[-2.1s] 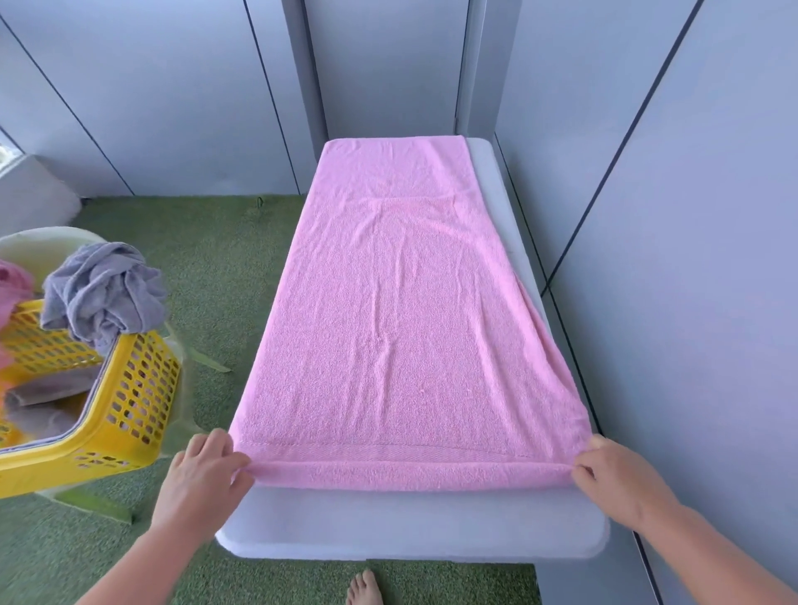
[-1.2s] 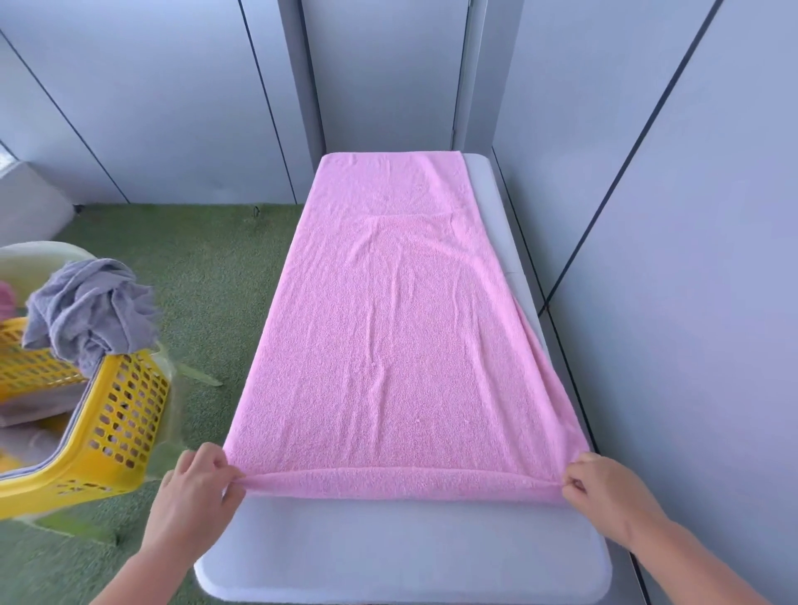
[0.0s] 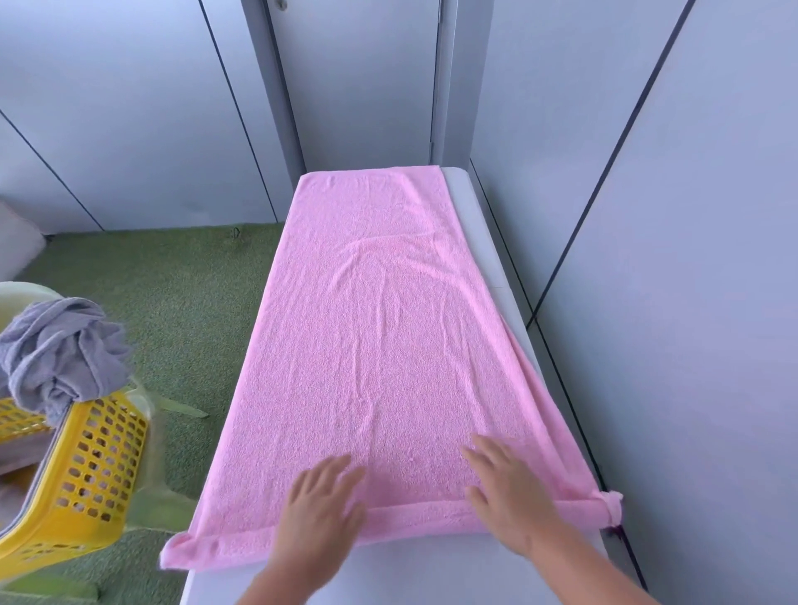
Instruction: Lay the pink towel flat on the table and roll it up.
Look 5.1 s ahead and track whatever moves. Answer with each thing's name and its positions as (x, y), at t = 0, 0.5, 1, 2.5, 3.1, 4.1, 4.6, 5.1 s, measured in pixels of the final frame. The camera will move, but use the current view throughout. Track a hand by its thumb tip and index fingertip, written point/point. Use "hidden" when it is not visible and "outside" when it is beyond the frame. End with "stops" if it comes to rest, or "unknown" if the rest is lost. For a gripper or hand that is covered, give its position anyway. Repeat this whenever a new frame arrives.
pink towel: (380, 368) (386, 369) (408, 334) (422, 281) (426, 270) (398, 312) (393, 315) (401, 354)
left hand: (358, 504)/(363, 472) (327, 486)/(331, 451) (510, 400)/(523, 385) (533, 340)/(534, 340) (518, 270)/(522, 275) (321, 406)/(317, 382) (381, 376)/(386, 354) (276, 449)/(266, 441)
right hand: (471, 486)/(464, 448) (516, 480)/(510, 447) (577, 451)/(592, 467) (568, 391)/(570, 394) (562, 392)/(573, 403) (488, 399)/(496, 386) (429, 384)/(430, 356) (508, 451)/(513, 444)

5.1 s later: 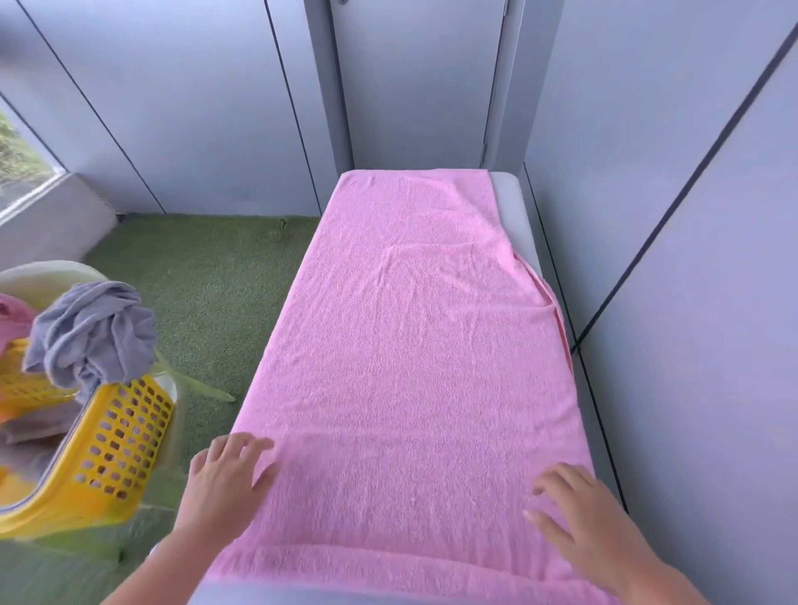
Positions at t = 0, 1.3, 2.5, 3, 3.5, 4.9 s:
pink towel: (418, 380) (399, 420) (402, 417) (410, 397) (394, 386) (403, 368)
left hand: (273, 468)/(267, 456) (189, 596)/(196, 592) outside (224, 563)/(219, 570) (248, 556)/(256, 525) (268, 504)/(269, 506)
right hand: (528, 514)/(535, 506) outside outside (582, 579)/(588, 599) (552, 604)/(546, 557) (527, 518)/(530, 534)

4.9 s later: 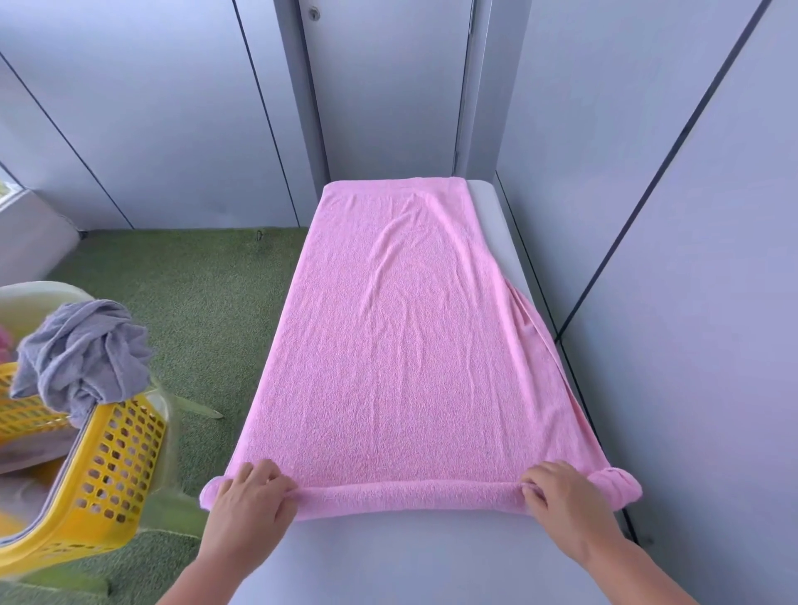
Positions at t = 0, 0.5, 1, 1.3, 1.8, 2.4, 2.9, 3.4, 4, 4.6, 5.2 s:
pink towel: (409, 364) (409, 353) (407, 352) (408, 350) (406, 344) (407, 343) (404, 339) (404, 346) (403, 341) (402, 342) (401, 354)
left hand: (290, 501)/(291, 503) (307, 512)/(316, 492) (308, 470)/(315, 470) (305, 493)/(316, 476) (302, 457)/(312, 457) (305, 458)/(309, 460) (304, 472)/(310, 462) (304, 453)/(307, 464) (297, 449)/(295, 459) (297, 465)/(297, 460) (396, 497)/(393, 457)
right hand: (531, 491)/(535, 504) (532, 506)/(515, 485) (534, 472)/(518, 465) (533, 493)/(519, 480) (535, 460)/(517, 450) (524, 451)/(527, 464) (537, 469)/(540, 479) (534, 446)/(527, 448) (527, 446)/(528, 456) (530, 455)/(530, 462) (509, 446)/(511, 441)

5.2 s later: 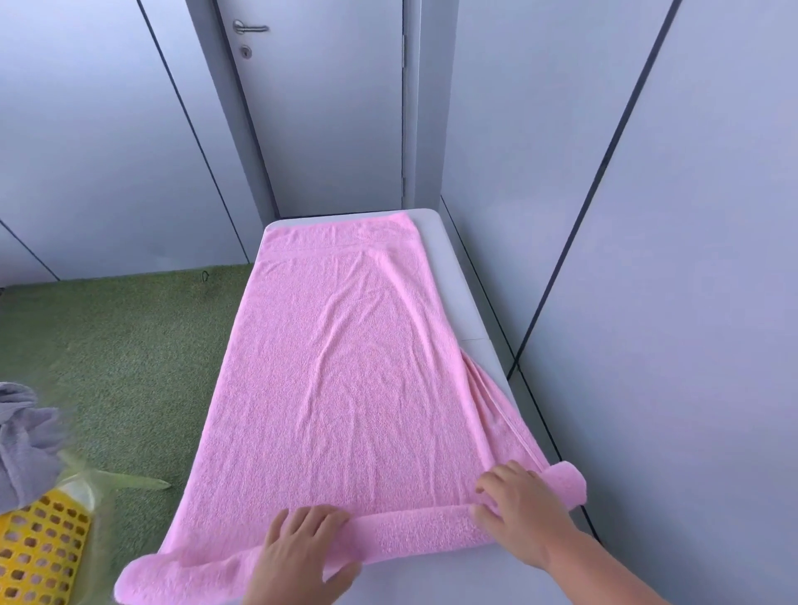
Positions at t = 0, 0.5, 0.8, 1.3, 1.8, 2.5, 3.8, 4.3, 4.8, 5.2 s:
pink towel: (349, 412) (360, 372) (366, 359) (377, 332) (406, 326) (378, 378) (357, 470) (356, 462) (357, 457) (357, 440)
left hand: (354, 584)/(350, 533) (464, 377)/(475, 371) (475, 376)/(489, 379) (472, 338)/(478, 342) (509, 311)/(522, 298) (399, 409)/(401, 385) outside outside outside outside/(203, 599)
right hand: (472, 504)/(475, 494) (498, 403)/(504, 405) (496, 390)/(499, 391) (529, 399)/(536, 407) (552, 392)/(547, 382) (437, 452)/(429, 421) outside (567, 590)/(559, 585) (570, 593)/(572, 596) (554, 573)/(533, 555)

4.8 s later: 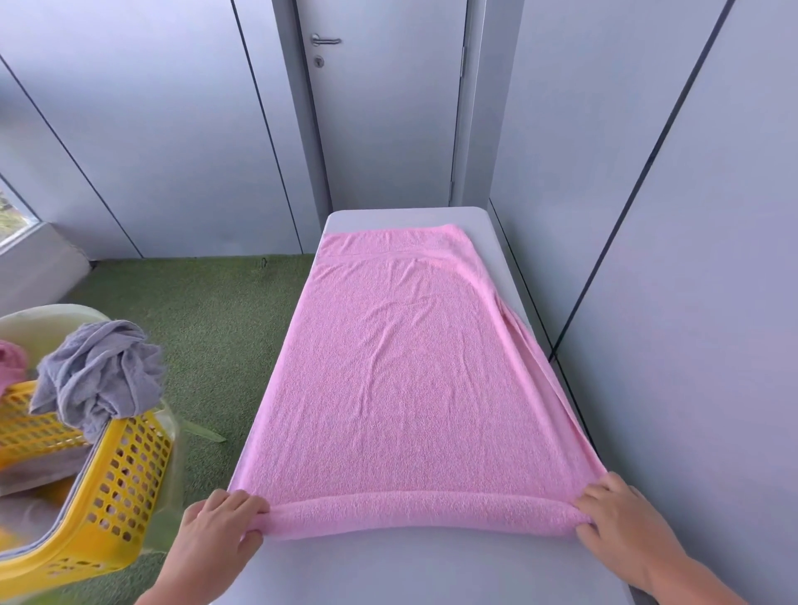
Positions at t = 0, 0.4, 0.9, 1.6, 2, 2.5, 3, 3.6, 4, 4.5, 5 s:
pink towel: (408, 399) (408, 388) (409, 391) (409, 391) (410, 381) (410, 394) (408, 386) (409, 385) (409, 398) (407, 389) (407, 398)
left hand: (257, 543)/(264, 526) (259, 515)/(279, 492) (277, 510)/(281, 502) (283, 509)/(283, 504) (323, 519)/(335, 483) (319, 505)/(326, 492) (334, 500)/(337, 486) (341, 494)/(340, 477) (330, 504)/(325, 498) (343, 511)/(343, 479) (334, 479)/(330, 475)
right hand: (590, 533)/(592, 539) (577, 520)/(558, 501) (571, 507)/(573, 506) (562, 505)/(567, 503) (528, 513)/(507, 475) (518, 484)/(514, 484) (513, 491)/(507, 485) (519, 515)/(498, 478) (507, 471)/(510, 482) (520, 500)/(501, 470) (512, 457)/(509, 461)

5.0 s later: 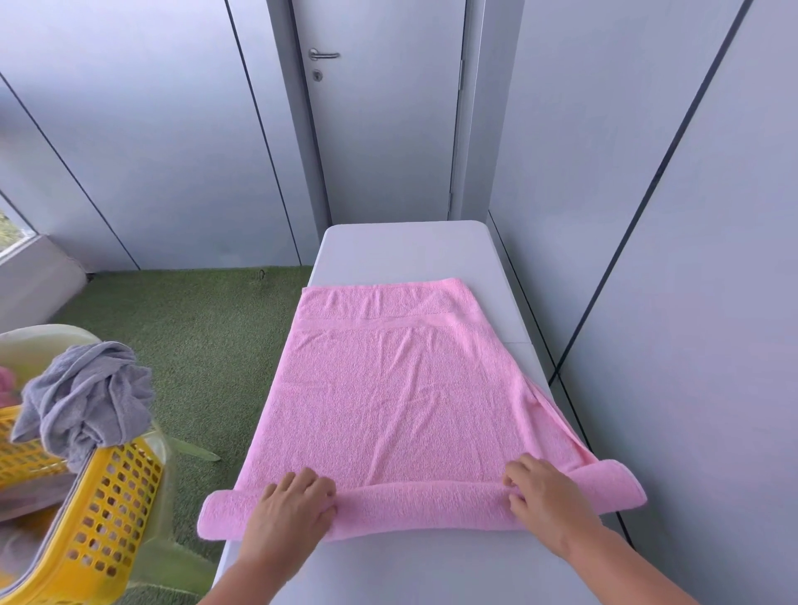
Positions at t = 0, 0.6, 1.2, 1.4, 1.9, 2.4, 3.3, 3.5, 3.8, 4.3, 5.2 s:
pink towel: (405, 427) (406, 431) (404, 426) (402, 434) (399, 430) (395, 456) (416, 419) (413, 405) (418, 400) (425, 390) (446, 356)
left hand: (328, 517)/(324, 512) (324, 540)/(326, 526) (329, 551)/(327, 513) (317, 546)/(319, 524) (321, 510)/(328, 502) (304, 574)/(318, 540) (518, 456)/(523, 432) (537, 422)/(543, 420) (545, 423)/(542, 429) (553, 406)/(550, 409) (550, 342)/(555, 342)
right hand: (516, 492)/(513, 496) (519, 506)/(536, 517) (528, 524)/(510, 499) (520, 509)/(529, 514) (532, 514)/(509, 490) (528, 526)/(528, 526) (546, 451)/(539, 440) (547, 443)/(551, 445) (566, 464)/(568, 458) (560, 424)/(568, 430) (571, 367)/(575, 369)

